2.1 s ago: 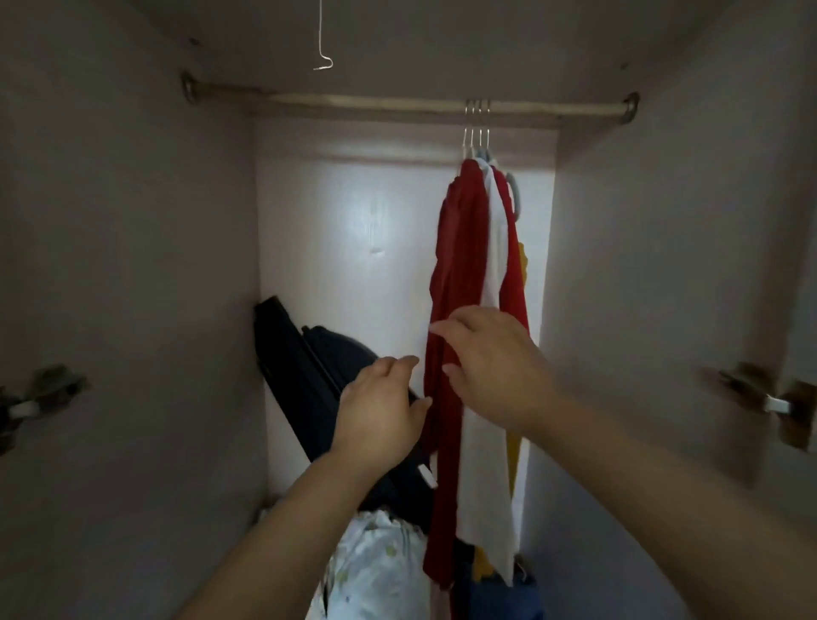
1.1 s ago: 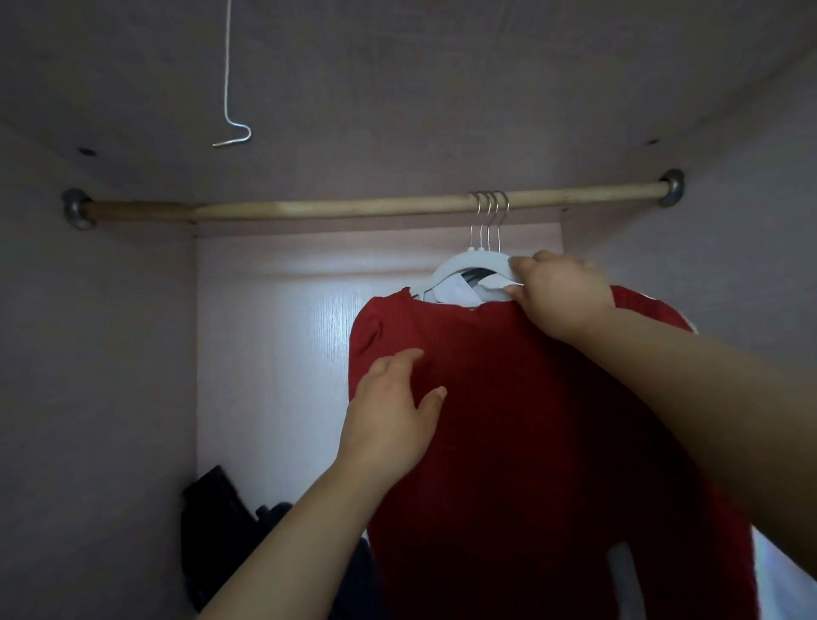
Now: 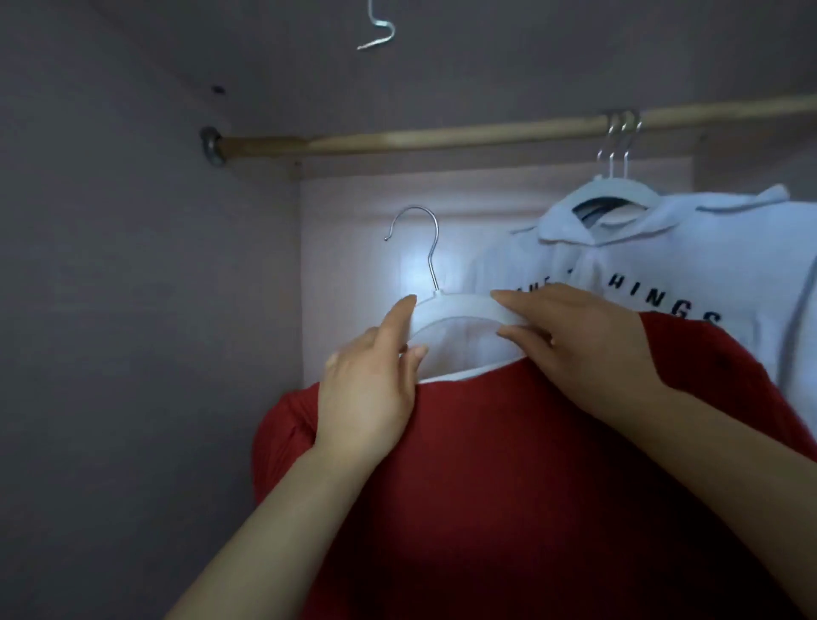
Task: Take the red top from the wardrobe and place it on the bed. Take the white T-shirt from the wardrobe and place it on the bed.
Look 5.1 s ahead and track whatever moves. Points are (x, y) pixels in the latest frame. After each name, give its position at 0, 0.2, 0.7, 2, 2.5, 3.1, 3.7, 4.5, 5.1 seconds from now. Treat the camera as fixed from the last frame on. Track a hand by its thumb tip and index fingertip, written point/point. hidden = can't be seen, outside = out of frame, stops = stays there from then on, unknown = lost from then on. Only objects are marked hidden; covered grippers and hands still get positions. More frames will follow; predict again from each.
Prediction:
dark red ribbed top on a hanger: (511, 537) outside outside hidden hidden hidden hidden hidden hidden
left hand: (421, 339)/(411, 288) (362, 445)/(363, 389) outside unknown
right hand: (504, 327)/(498, 293) (456, 435)/(444, 396) outside unknown

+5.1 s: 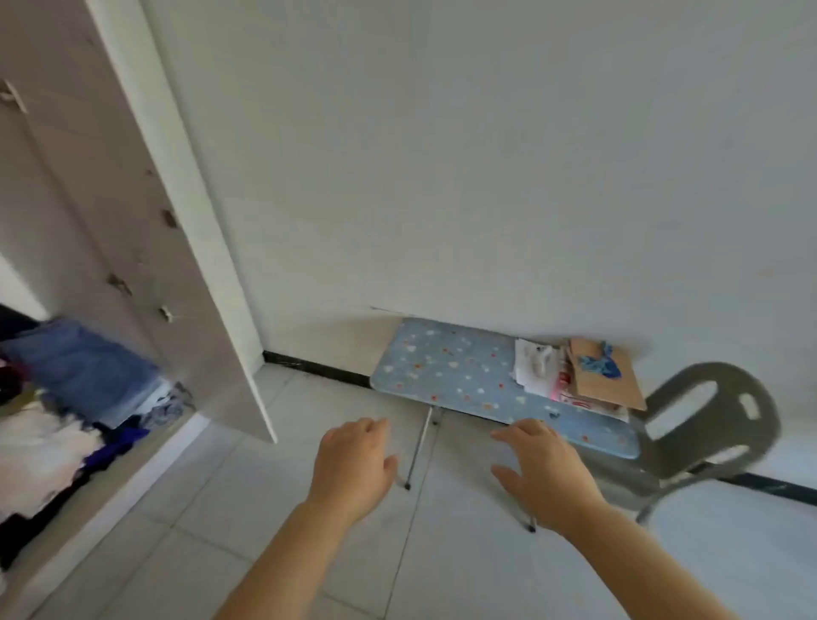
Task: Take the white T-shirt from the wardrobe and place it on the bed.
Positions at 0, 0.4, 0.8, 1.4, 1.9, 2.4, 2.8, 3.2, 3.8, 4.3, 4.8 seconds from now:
left hand: (399, 443)/(392, 411) (146, 436)/(136, 410) (7, 368)/outside outside outside outside outside outside outside outside outside
right hand: (486, 460)/(485, 424) (229, 416)/(225, 389) (97, 345)/(85, 329) outside outside outside outside outside outside outside outside

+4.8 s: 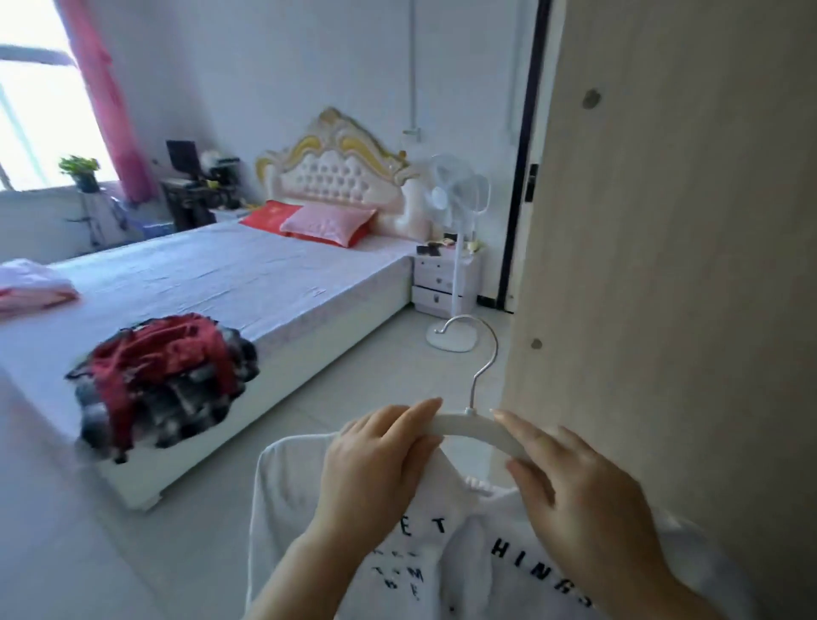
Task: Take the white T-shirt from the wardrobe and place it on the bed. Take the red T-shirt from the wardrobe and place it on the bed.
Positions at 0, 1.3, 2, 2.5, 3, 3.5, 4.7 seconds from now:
white lettered shirt on a hanger: (460, 575) (175, 316) (110, 279) (119, 268) (135, 286) (135, 286) hidden
left hand: (437, 432)/(437, 404) (146, 288)/(139, 277) (99, 265)/(90, 256) (87, 258)/(79, 250) (110, 284)/(101, 283) (130, 261)/(128, 257) (177, 349)/(207, 341)
right hand: (503, 463)/(491, 406) (184, 287)/(172, 269) (126, 265)/(117, 255) (117, 257)/(110, 255) (157, 288)/(153, 288) (169, 262)/(169, 259) (142, 397)/(171, 381)

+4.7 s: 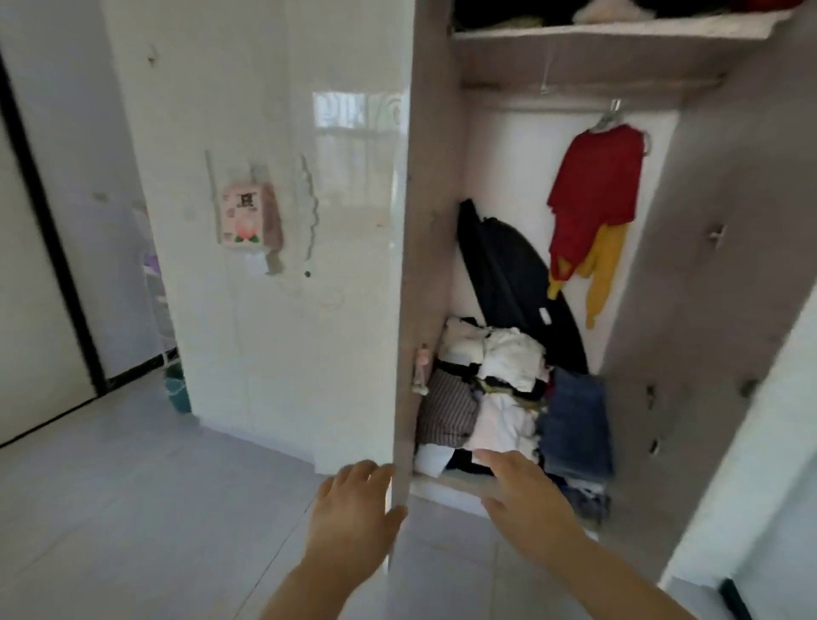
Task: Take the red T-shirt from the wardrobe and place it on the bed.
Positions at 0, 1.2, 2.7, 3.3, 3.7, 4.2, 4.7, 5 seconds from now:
red T-shirt on a hanger: (594, 192) (594, 192) (603, 177) (537, 223) (488, 270) (449, 365) (400, 548) outside
left hand: (409, 492)/(399, 449) (584, 214)/(581, 198) (585, 141)/(586, 125) (513, 198)/(509, 192) (480, 242)/(471, 240) (462, 319)/(447, 325) (430, 511)/(417, 536) outside
right hand: (482, 485)/(470, 438) (603, 227)/(600, 206) (628, 109)/(632, 96) (536, 180)/(530, 174) (490, 226)/(482, 217) (455, 292)/(445, 277) (383, 441)/(375, 419) (245, 601)/(209, 599)

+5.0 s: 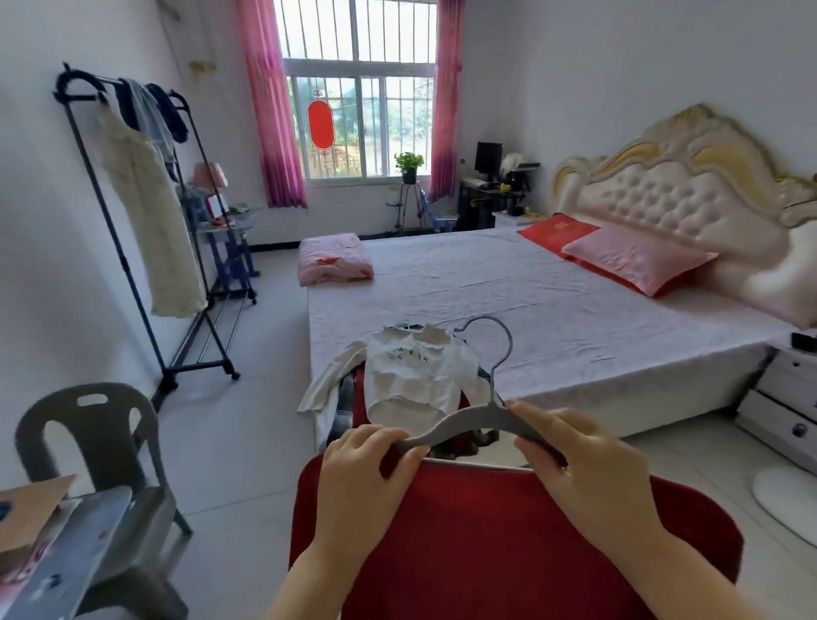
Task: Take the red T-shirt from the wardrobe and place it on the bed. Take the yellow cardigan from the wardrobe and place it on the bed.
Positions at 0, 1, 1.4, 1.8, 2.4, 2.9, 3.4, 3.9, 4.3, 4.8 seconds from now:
red T-shirt on a hanger: (479, 556) (435, 355) (422, 346) (418, 371) stops
left hand: (424, 454)/(413, 440) (406, 289)/(399, 284) (397, 277)/(391, 276) (395, 300)/(387, 297) (347, 306)/(333, 307) (321, 482)/(292, 507) outside unknown
right hand: (512, 453)/(506, 402) (439, 284)/(435, 265) (424, 275)/(420, 264) (432, 307)/(428, 305) (376, 300)/(366, 301) (309, 412)/(279, 418) outside unknown

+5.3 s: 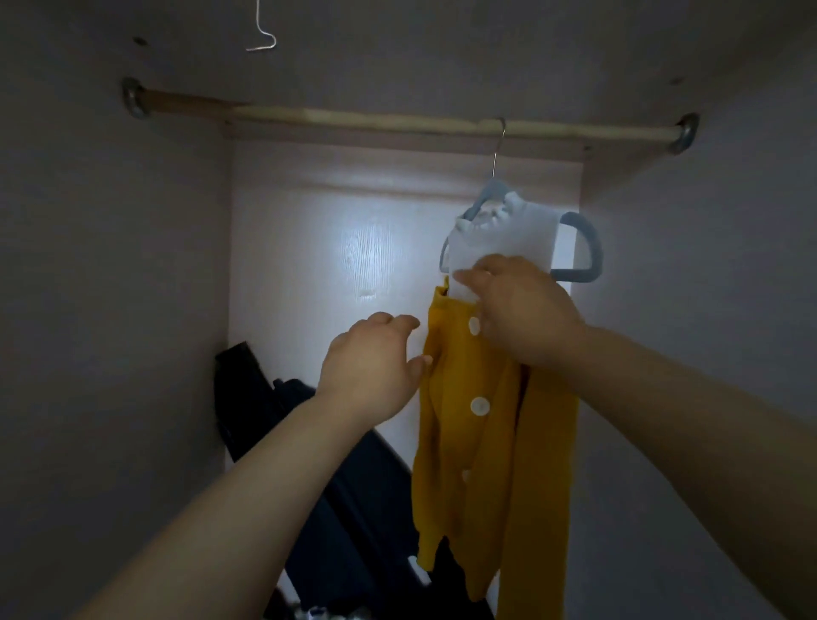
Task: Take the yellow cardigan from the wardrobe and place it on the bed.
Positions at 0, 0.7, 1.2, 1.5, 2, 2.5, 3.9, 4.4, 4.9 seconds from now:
yellow cardigan on a hanger: (488, 403) (503, 397) (449, 377) (387, 436) outside hidden hidden hidden hidden
left hand: (433, 344)/(418, 305) (416, 281)/(411, 254) (378, 238)/(371, 201) (327, 298)/(304, 262) outside unknown
right hand: (481, 304)/(455, 264) (506, 201)/(515, 181) (450, 191)/(452, 164) (381, 273)/(377, 247) (149, 504)/(114, 473) unknown

